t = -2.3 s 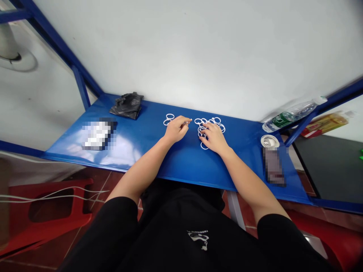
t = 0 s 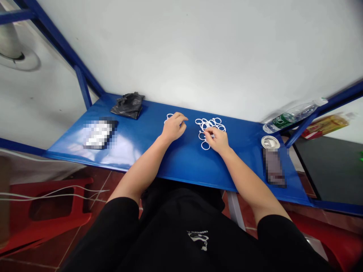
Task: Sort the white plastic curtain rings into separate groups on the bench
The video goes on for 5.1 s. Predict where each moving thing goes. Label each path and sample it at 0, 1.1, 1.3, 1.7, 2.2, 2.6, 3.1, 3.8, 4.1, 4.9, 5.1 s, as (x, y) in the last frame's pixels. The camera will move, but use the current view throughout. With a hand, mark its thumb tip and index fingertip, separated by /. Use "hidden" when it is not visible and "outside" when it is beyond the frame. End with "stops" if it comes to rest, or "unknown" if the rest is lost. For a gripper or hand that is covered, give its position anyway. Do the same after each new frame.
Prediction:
white plastic curtain ring: (205, 131) (202, 137) (203, 136) (183, 118) (182, 125) (178, 122) (178, 122) hidden hidden hidden hidden
white plastic curtain ring: (202, 136) (202, 136) (202, 136) (202, 136) (202, 136) (200, 131) (197, 131) (186, 130) (179, 123) stops
left hand: (183, 123)/(188, 121) (201, 135)/(199, 136) (202, 137)/(200, 139) (184, 119)/(183, 122) (184, 124)/(181, 126) (195, 129)/(199, 126) (192, 131)/(199, 130) (183, 125)/(190, 127) (174, 118)/(179, 119) (190, 129)/(195, 127) (201, 140)/(201, 138)
right hand: (206, 132)/(203, 132) (204, 136)/(201, 137) (206, 137)/(203, 139) (199, 138)/(197, 134) (201, 137)/(201, 139) (200, 136)/(199, 137) (198, 137)/(195, 137) (204, 137)/(198, 137) (209, 140)/(202, 140) (203, 136)/(202, 138) (202, 135)/(201, 137)

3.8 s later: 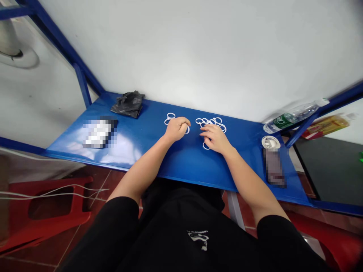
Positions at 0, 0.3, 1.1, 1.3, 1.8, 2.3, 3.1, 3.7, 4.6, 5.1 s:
white plastic curtain ring: (186, 129) (179, 123) (179, 122) (180, 122) (180, 122) (180, 122) hidden hidden hidden hidden
white plastic curtain ring: (207, 145) (207, 145) (204, 138) (204, 138) (202, 141) (201, 139) (183, 122) (182, 125) stops
white plastic curtain ring: hidden hidden hidden hidden hidden hidden (211, 134) (208, 133) (203, 138) (203, 139)
left hand: (183, 124)/(190, 126) (174, 117)/(179, 118) (191, 128)/(195, 126) (201, 139)/(202, 138) (201, 137)/(198, 140) (200, 138)/(198, 140) (186, 124)/(181, 128) (187, 124)/(182, 125) (202, 141)/(199, 140) (202, 137)/(200, 139)
right hand: (205, 137)/(198, 137) (209, 140)/(202, 140) (203, 135)/(202, 137) (202, 135)/(201, 136) (205, 138)/(199, 139) (206, 139)/(199, 140) (206, 135)/(203, 131) (204, 136)/(204, 137) (203, 135)/(201, 136) (204, 136)/(206, 139)

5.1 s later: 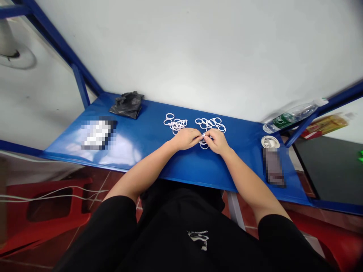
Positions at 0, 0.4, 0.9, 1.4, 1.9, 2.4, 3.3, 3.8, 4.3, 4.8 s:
white plastic curtain ring: (202, 139) (204, 137) (205, 139) (181, 118) (181, 123) (179, 123) (179, 123) (179, 123) hidden hidden
white plastic curtain ring: (204, 145) (204, 145) (204, 145) (204, 145) (204, 145) (204, 145) (204, 145) (204, 145) (204, 145) (210, 150)
white plastic curtain ring: hidden hidden hidden (201, 138) (201, 138) (202, 141) (202, 134) (202, 138) (187, 122) (181, 122)
left hand: (202, 137)/(200, 139) (204, 140)/(200, 141) (205, 141)/(200, 143) (184, 120)/(180, 124) (185, 121)/(183, 122) (202, 147)/(204, 140) (201, 135)/(200, 135) (203, 138)/(200, 138) (189, 123)/(187, 126) (186, 121)/(183, 121)
right hand: (204, 136)/(206, 140) (204, 138)/(203, 139) (206, 139)/(203, 142) (203, 139)/(198, 136) (201, 137)/(199, 136) (206, 134)/(202, 134) (204, 135)/(201, 137) (206, 139)/(204, 142) (211, 137)/(204, 130) (210, 149)/(206, 148)

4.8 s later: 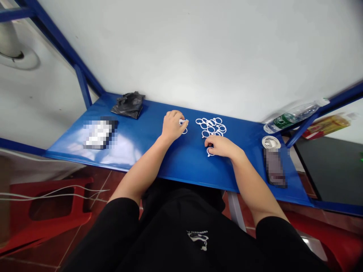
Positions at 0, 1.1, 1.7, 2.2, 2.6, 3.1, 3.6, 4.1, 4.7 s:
white plastic curtain ring: (210, 150) (200, 135) (199, 136) (200, 137) (199, 137) (199, 141) (192, 131) (177, 118) hidden
left hand: (187, 121)/(184, 121) (199, 133)/(202, 133) (195, 137)/(204, 136) (198, 138)/(205, 137) (196, 137)/(202, 137) (195, 138)/(199, 140) (188, 128)/(195, 129) (178, 117)/(179, 118) (181, 120)/(181, 118)
right hand: (210, 149)/(206, 148) (203, 137)/(202, 134) (202, 138)/(201, 137) (203, 138)/(202, 137) (201, 139)/(202, 139) (199, 143)/(202, 145) (201, 140)/(202, 142) (206, 137)/(203, 137) (205, 136)/(203, 137)

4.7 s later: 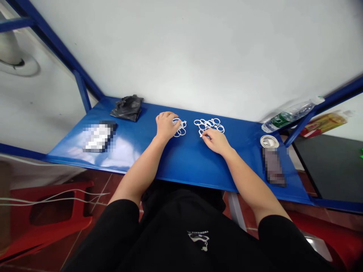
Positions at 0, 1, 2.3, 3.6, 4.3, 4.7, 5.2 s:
white plastic curtain ring: (202, 133) (200, 138) (175, 119) (176, 121) (176, 121) (176, 121) hidden
white plastic curtain ring: hidden hidden (210, 137) (200, 141) (198, 141) (195, 141) (185, 135)
left hand: (179, 121)/(179, 119) (201, 138)/(197, 141) (177, 115)/(175, 121) (199, 136)/(200, 136) (196, 139)/(199, 138) (192, 137)/(196, 138) (186, 130)/(190, 132)
right hand: (203, 136)/(201, 138) (201, 141)/(199, 142) (209, 132)/(207, 126) (201, 137)/(198, 139) (198, 138)/(197, 141) (196, 141)/(194, 142) (204, 135)/(203, 129)

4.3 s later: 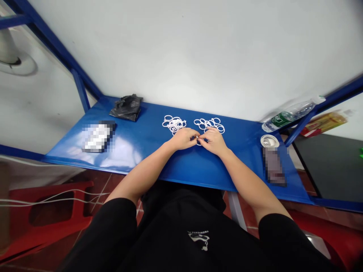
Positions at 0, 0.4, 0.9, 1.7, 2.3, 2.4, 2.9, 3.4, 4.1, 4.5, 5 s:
white plastic curtain ring: (198, 141) (195, 140) (185, 135) (177, 123) (176, 123) (176, 123) hidden hidden hidden hidden hidden
white plastic curtain ring: hidden hidden (208, 132) (207, 132) (199, 139) (199, 139) (199, 140) (201, 139) (181, 123) stops
white plastic curtain ring: (197, 122) (197, 122) (197, 122) (197, 122) (197, 122) (197, 122) (197, 122) (197, 122) (197, 122) (197, 128) (199, 135)
left hand: (196, 139)/(199, 138) (192, 137)/(196, 138) (186, 129)/(190, 131) (178, 119)/(180, 120) (197, 141)/(198, 140) (198, 140)/(197, 140) (199, 138)/(196, 141) (201, 140)/(197, 142) (185, 122)/(184, 124) (185, 126)/(184, 127) (180, 126)/(182, 124)
right hand: (198, 138)/(197, 141) (196, 141)/(194, 141) (204, 134)/(203, 129) (205, 133)/(204, 135) (199, 139)/(200, 141) (199, 139)/(200, 140) (202, 139)/(199, 140) (204, 139)/(200, 141) (203, 134)/(201, 128) (201, 137)/(199, 136) (200, 138)/(199, 136)

